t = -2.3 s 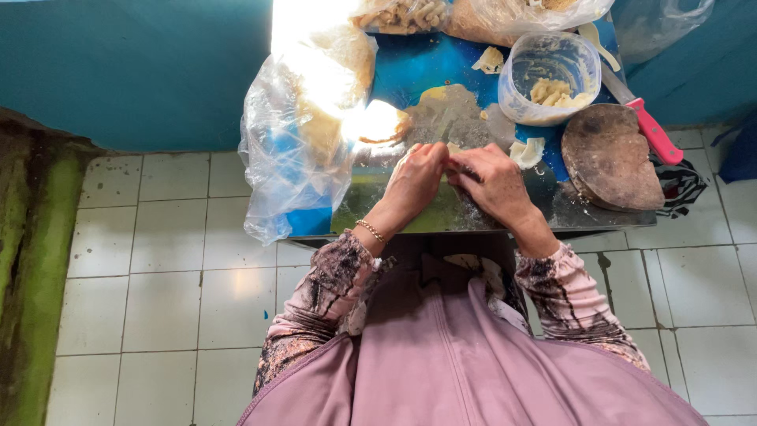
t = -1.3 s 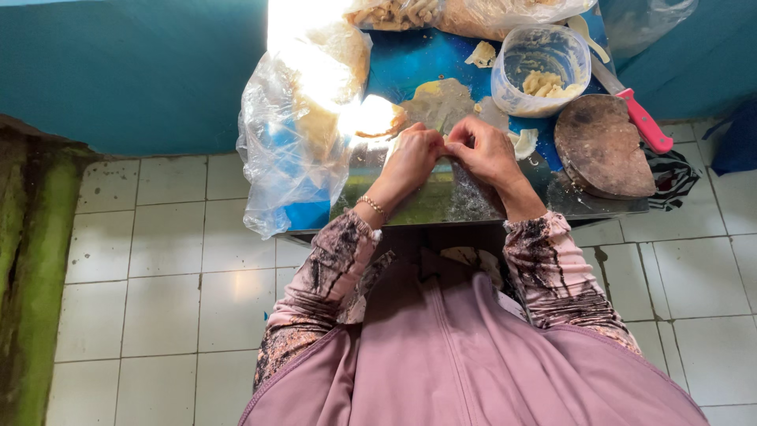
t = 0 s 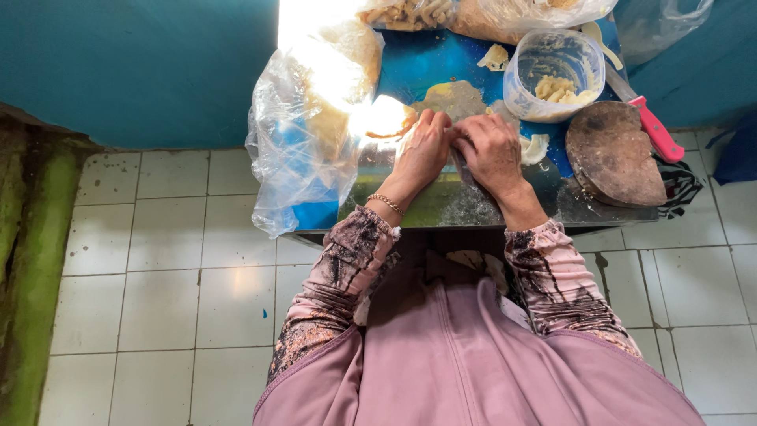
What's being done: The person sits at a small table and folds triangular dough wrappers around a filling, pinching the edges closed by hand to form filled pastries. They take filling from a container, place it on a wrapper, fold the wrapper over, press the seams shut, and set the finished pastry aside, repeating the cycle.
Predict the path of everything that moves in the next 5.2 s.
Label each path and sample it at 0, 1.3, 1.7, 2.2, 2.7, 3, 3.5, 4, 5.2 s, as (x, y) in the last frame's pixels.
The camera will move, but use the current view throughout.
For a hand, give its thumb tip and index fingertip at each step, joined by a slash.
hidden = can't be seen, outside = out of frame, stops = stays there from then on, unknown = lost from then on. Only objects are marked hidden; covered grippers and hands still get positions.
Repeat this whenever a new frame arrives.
stack of dough wrappers: (388, 117) (388, 117) (386, 114) (415, 84) (428, 83) (430, 89) (428, 91) (423, 93) (448, 113)
left hand: (452, 131)/(446, 127) (447, 123)/(443, 126) (356, 95)/(356, 85) (386, 89)/(379, 81) (411, 81)/(417, 79) (411, 85)/(418, 86) (410, 88)/(418, 84) (404, 80)/(408, 80) (437, 99)/(439, 96)

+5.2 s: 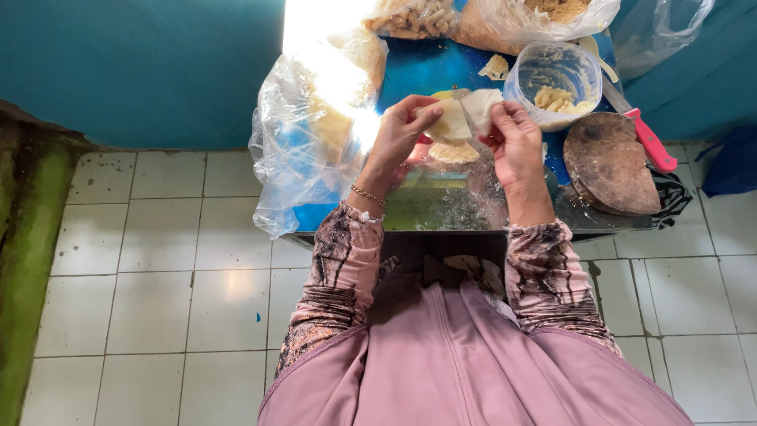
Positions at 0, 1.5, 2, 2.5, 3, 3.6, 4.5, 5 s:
stack of dough wrappers: (447, 121) (431, 108) (440, 118) (438, 117) (426, 107) (440, 117) (414, 112) (412, 122)
thin dough wrapper: (480, 109) (450, 157) stops
left hand: (437, 106)/(439, 103) (418, 93)/(422, 96) (432, 106)/(437, 100) (437, 119)/(439, 104) (419, 104)/(417, 90) (448, 118)/(447, 102) (414, 106)/(405, 98) (403, 118)/(394, 110)
right hand: (497, 108)/(493, 107) (466, 179)/(458, 168) (442, 124)/(446, 112) (456, 118)/(455, 113) (462, 178)/(462, 173) (452, 133)/(464, 111) (457, 211)/(451, 193) (505, 162)/(515, 135)

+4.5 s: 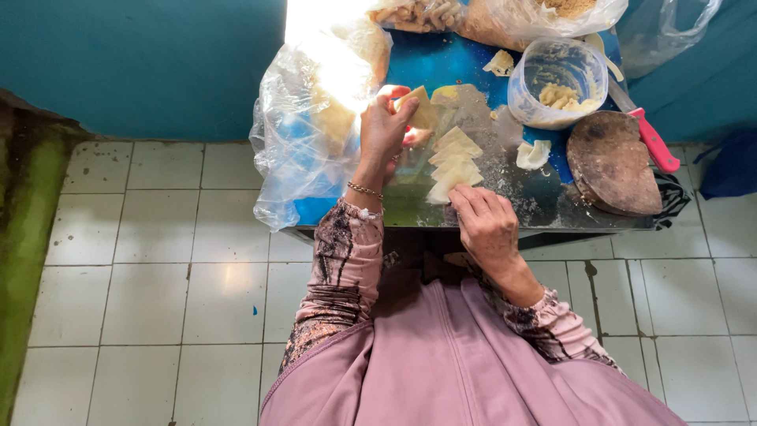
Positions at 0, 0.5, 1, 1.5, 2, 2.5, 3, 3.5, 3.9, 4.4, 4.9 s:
thin dough wrapper: (446, 192) (461, 195) stops
left hand: (416, 101)/(407, 93) (405, 114)/(396, 105) (442, 204)/(442, 195) (441, 204)/(440, 197) (440, 203)/(440, 195) (440, 204)/(440, 196) (444, 207)/(442, 199) stops
right hand: (457, 208)/(452, 190) (506, 160)/(517, 133) (557, 134)/(556, 117) (557, 131)/(558, 114) (568, 122)/(568, 113) (555, 129)/(545, 116) (486, 187)/(454, 174) (496, 125)/(456, 119) (471, 197)/(448, 178) (493, 134)/(453, 119) (490, 191)/(459, 179)

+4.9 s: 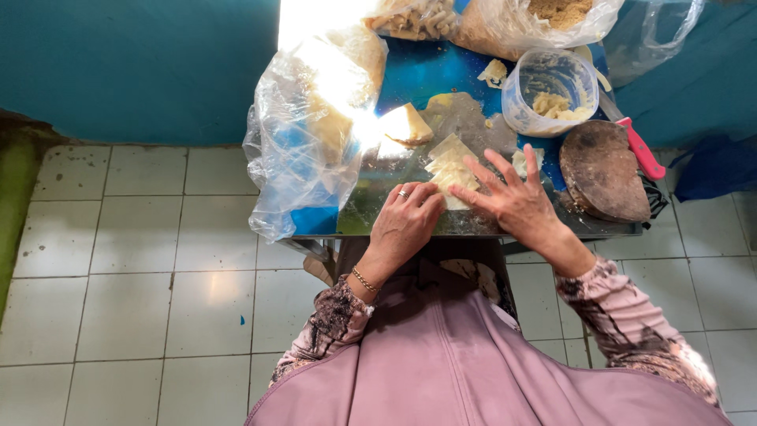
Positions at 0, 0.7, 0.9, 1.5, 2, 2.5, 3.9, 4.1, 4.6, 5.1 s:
white plastic spoon: hidden hidden hidden (538, 33) (542, 26) (535, 32) (460, 194) (461, 195) (562, 41) (550, 14)
left hand: (440, 208)/(438, 201) (437, 207)/(436, 201) (436, 212)/(435, 204) (435, 224)/(435, 217) (435, 227)/(435, 219) (435, 229)/(435, 220) (435, 216)/(443, 201) (437, 219)/(444, 202) (423, 217)/(423, 203) (428, 214)/(424, 212)
right hand: (482, 197)/(452, 184) (566, 87)/(561, 65) (584, 33)/(580, 16) (536, 32)/(536, 25) (548, 28)/(540, 17) (553, 34)/(557, 36) (473, 198)/(471, 187) (477, 199)/(473, 189) (586, 63)/(584, 60) (484, 190)/(486, 189)

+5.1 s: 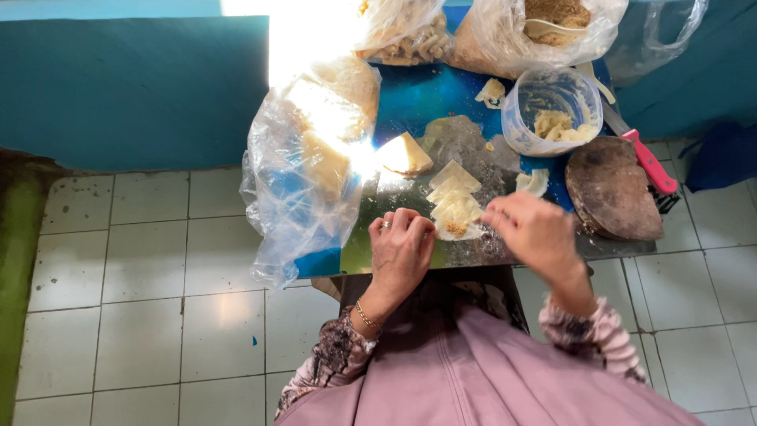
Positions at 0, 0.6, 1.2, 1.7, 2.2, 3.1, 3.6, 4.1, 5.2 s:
thin dough wrapper: (458, 230) (453, 228) (449, 226) (452, 237) (455, 239) (456, 237) (451, 246) (453, 242) hidden
left hand: (433, 233)/(428, 231) (438, 236)/(439, 223) (437, 227)/(435, 226) (446, 246)/(440, 244) (446, 246)/(443, 245) (449, 247)/(443, 244) (440, 247)/(436, 246) (448, 246)/(444, 239) (448, 232)/(441, 234)
right hand: (488, 206)/(490, 205) (455, 228)/(461, 212) (452, 230)/(448, 220) (455, 245)/(456, 238) (455, 251)/(456, 243) (456, 240)/(460, 233) (456, 249)/(461, 246) (459, 245)/(457, 238) outside

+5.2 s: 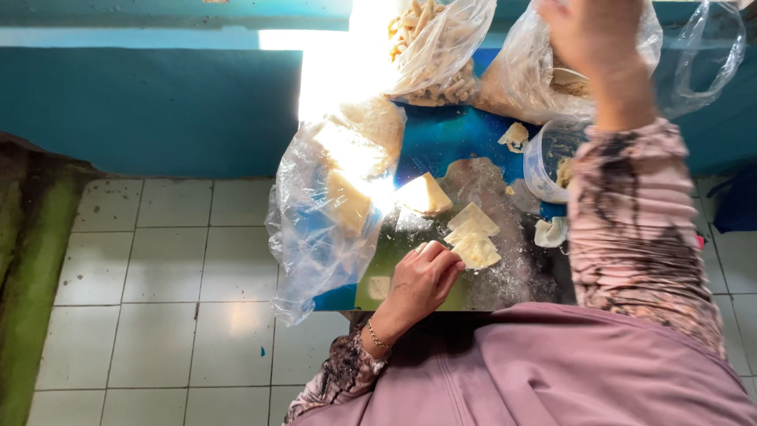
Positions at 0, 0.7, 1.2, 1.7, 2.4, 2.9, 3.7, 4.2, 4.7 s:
thin dough wrapper: (478, 253) (478, 253) (478, 253) (478, 253) (478, 253) (475, 252) (475, 252) (469, 248) (473, 273)
white plastic spoon: (568, 75) (560, 65) (517, 190) (469, 239) (596, 50) (574, 84) stops
left hand: (463, 266)/(455, 266) (453, 259)/(447, 256) (446, 250)/(446, 242) (451, 251)/(462, 240) (447, 254)/(441, 250) (449, 252)/(442, 249) (454, 263)/(456, 253) (451, 248)/(451, 245) (451, 278)/(455, 277)
right hand: (545, 10)/(553, 3) (577, 60)/(583, 71) (545, 184)/(543, 180) (505, 246)/(494, 232) (616, 53)/(619, 51) (485, 257)/(494, 248) (477, 258)/(485, 250) (467, 256)/(467, 241) (470, 282)/(467, 275)

